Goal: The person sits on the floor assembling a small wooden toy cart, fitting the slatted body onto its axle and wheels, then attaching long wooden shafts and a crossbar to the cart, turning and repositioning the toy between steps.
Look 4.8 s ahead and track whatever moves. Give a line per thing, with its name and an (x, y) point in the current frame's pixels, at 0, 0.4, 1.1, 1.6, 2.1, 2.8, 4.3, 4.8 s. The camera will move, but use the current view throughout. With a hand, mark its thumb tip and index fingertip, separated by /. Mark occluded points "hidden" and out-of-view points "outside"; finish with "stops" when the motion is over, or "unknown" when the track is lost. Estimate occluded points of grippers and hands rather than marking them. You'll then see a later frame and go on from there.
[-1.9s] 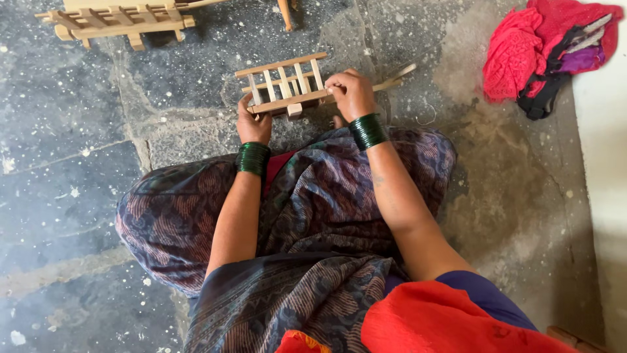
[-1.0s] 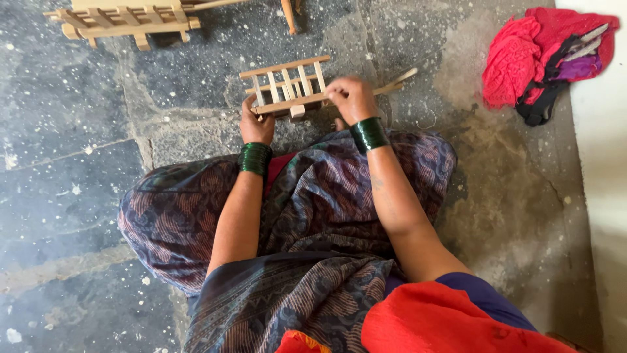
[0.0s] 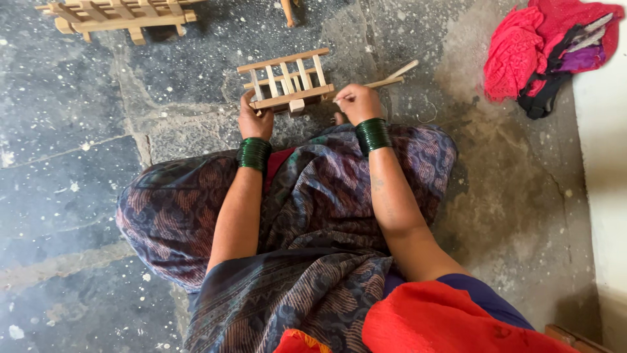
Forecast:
small wooden toy cart with slatted sides and shafts: (291, 83) (302, 86) (283, 84) (283, 97) (284, 98) (284, 102) (287, 100) (272, 98)
left hand: (271, 104)/(254, 87) (284, 105)/(282, 95) (270, 111)/(262, 100) (266, 128)/(237, 90) (285, 125)/(288, 117) (293, 134)/(295, 112) (290, 131)/(303, 119) (277, 132)/(287, 118)
right hand: (339, 99)/(338, 98) (341, 86)/(341, 83) (317, 102)/(316, 101) (335, 105)/(334, 104) (324, 103)/(322, 105) (325, 70)/(321, 68) (339, 75)/(339, 76) (365, 74)/(364, 71)

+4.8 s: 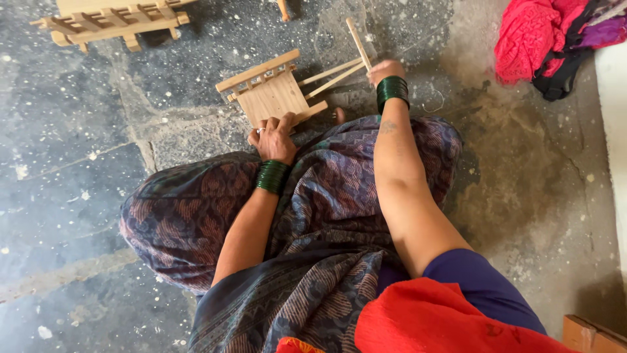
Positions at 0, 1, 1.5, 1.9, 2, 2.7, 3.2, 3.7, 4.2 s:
small wooden toy cart with slatted sides and shafts: (276, 97) (229, 104) (227, 95) (226, 93) (226, 92) (223, 92) (222, 92) (222, 91) (225, 99)
left hand: (282, 132)/(292, 117) (277, 118)/(278, 116) (276, 109)/(277, 105) (276, 108)/(277, 105) (275, 107)/(277, 105) (274, 107)/(275, 100) (273, 106)/(275, 100) (273, 106)/(274, 96) (270, 118)/(280, 110)
right hand: (369, 69)/(368, 67) (289, 78)/(284, 84) (278, 74)/(275, 81) (311, 45)/(303, 49) (303, 47)/(295, 51) (323, 53)/(317, 55) (319, 54)/(316, 52) (316, 55)/(314, 51) (328, 44)/(325, 40)

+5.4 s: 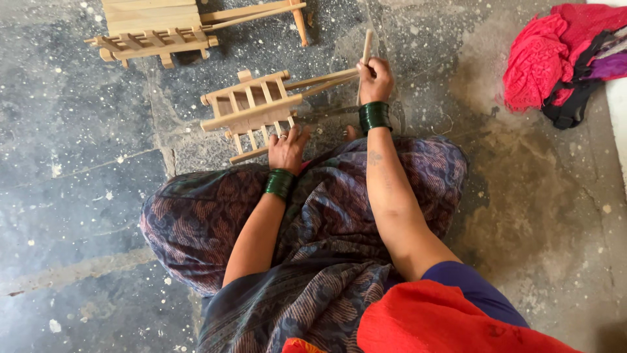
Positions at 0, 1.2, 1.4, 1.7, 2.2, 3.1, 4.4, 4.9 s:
small wooden toy cart with slatted sides and shafts: (257, 111) (259, 134) (258, 134) (257, 134) (257, 133) (245, 130) (249, 136) (249, 140)
small scrap of sandpaper: hidden hidden hidden hidden (330, 82) hidden (363, 91) hidden
left hand: (296, 141)/(309, 124) (296, 144)/(304, 115) (299, 144)/(302, 120) (296, 143)/(300, 118) (300, 142)/(297, 119) (289, 117)/(274, 94) (290, 123)/(277, 101) (292, 125)/(278, 103)
right hand: (357, 58)/(363, 57) (306, 89)/(303, 86) (300, 93)/(292, 94) (317, 79)/(313, 80) (327, 74)/(323, 73) (288, 81)/(284, 86) (369, 82)/(366, 81) (369, 65)/(362, 61)

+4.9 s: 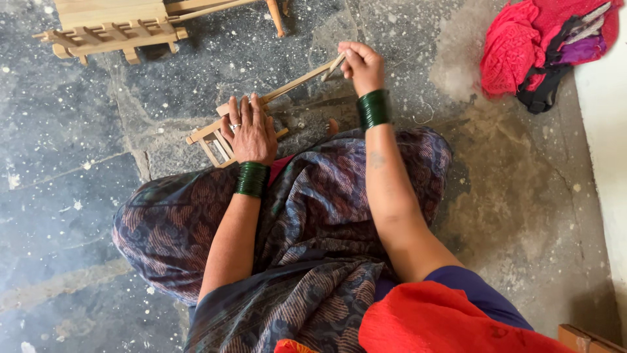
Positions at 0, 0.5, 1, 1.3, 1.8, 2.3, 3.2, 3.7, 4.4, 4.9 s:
small wooden toy cart with slatted sides and shafts: (223, 135) (212, 134) (287, 74) (273, 75) (274, 75) (276, 92) (268, 91) (265, 92) (267, 92) (272, 96)
small scrap of sandpaper: hidden hidden hidden hidden hidden (326, 83) (275, 56) (272, 72) (271, 67) (286, 81)
left hand: (269, 117)/(252, 94) (258, 114)/(236, 91) (269, 116)/(243, 92) (269, 108)/(233, 84) (263, 113)/(229, 84) (255, 122)/(231, 73) (250, 119)/(230, 69) (250, 119)/(231, 69) (251, 119)/(232, 72) (252, 121)/(235, 74)
right hand: (348, 50)/(341, 46) (333, 24)/(323, 21) (227, 81)/(215, 77) (210, 97)/(194, 85) (245, 103)/(230, 97) (326, 81)/(315, 67) (282, 55)/(264, 35) (274, 69)/(266, 62) (277, 62)/(271, 53) (296, 67)/(289, 68)

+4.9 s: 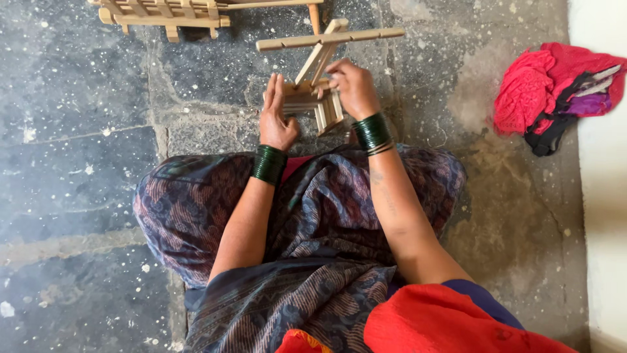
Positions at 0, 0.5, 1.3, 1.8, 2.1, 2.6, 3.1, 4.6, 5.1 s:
small scrap of sandpaper: (323, 85) (303, 127) (328, 110) (346, 98) (338, 87) (329, 80) (332, 72) hidden (319, 88)
right hand: (335, 74)/(328, 74) (326, 112)/(323, 108) (292, 140)/(294, 133) (345, 96)/(344, 93) (337, 86)/(336, 85) (326, 79)/(328, 78) (337, 75)/(338, 60) (328, 71)/(323, 72) (328, 85)/(327, 81)

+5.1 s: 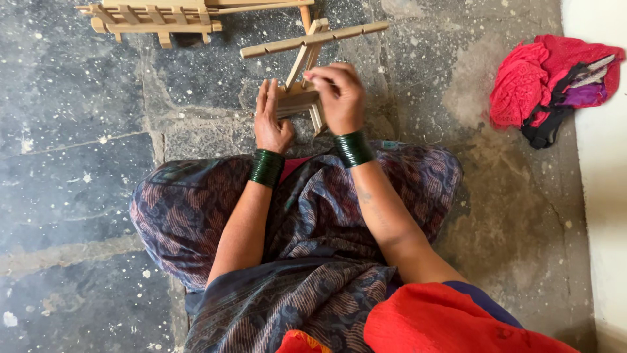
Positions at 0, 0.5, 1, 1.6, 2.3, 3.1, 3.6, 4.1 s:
small scrap of sandpaper: (307, 80) (312, 72) (318, 62) (323, 24) (345, 110) (342, 119) (312, 92) (318, 73)
right hand: (316, 78)/(315, 74) (297, 80)/(298, 78) (327, 67)/(327, 70) (329, 11)/(322, 13) (357, 103)/(351, 106) (349, 113)/(344, 111) (315, 86)/(317, 88) (321, 65)/(320, 67)

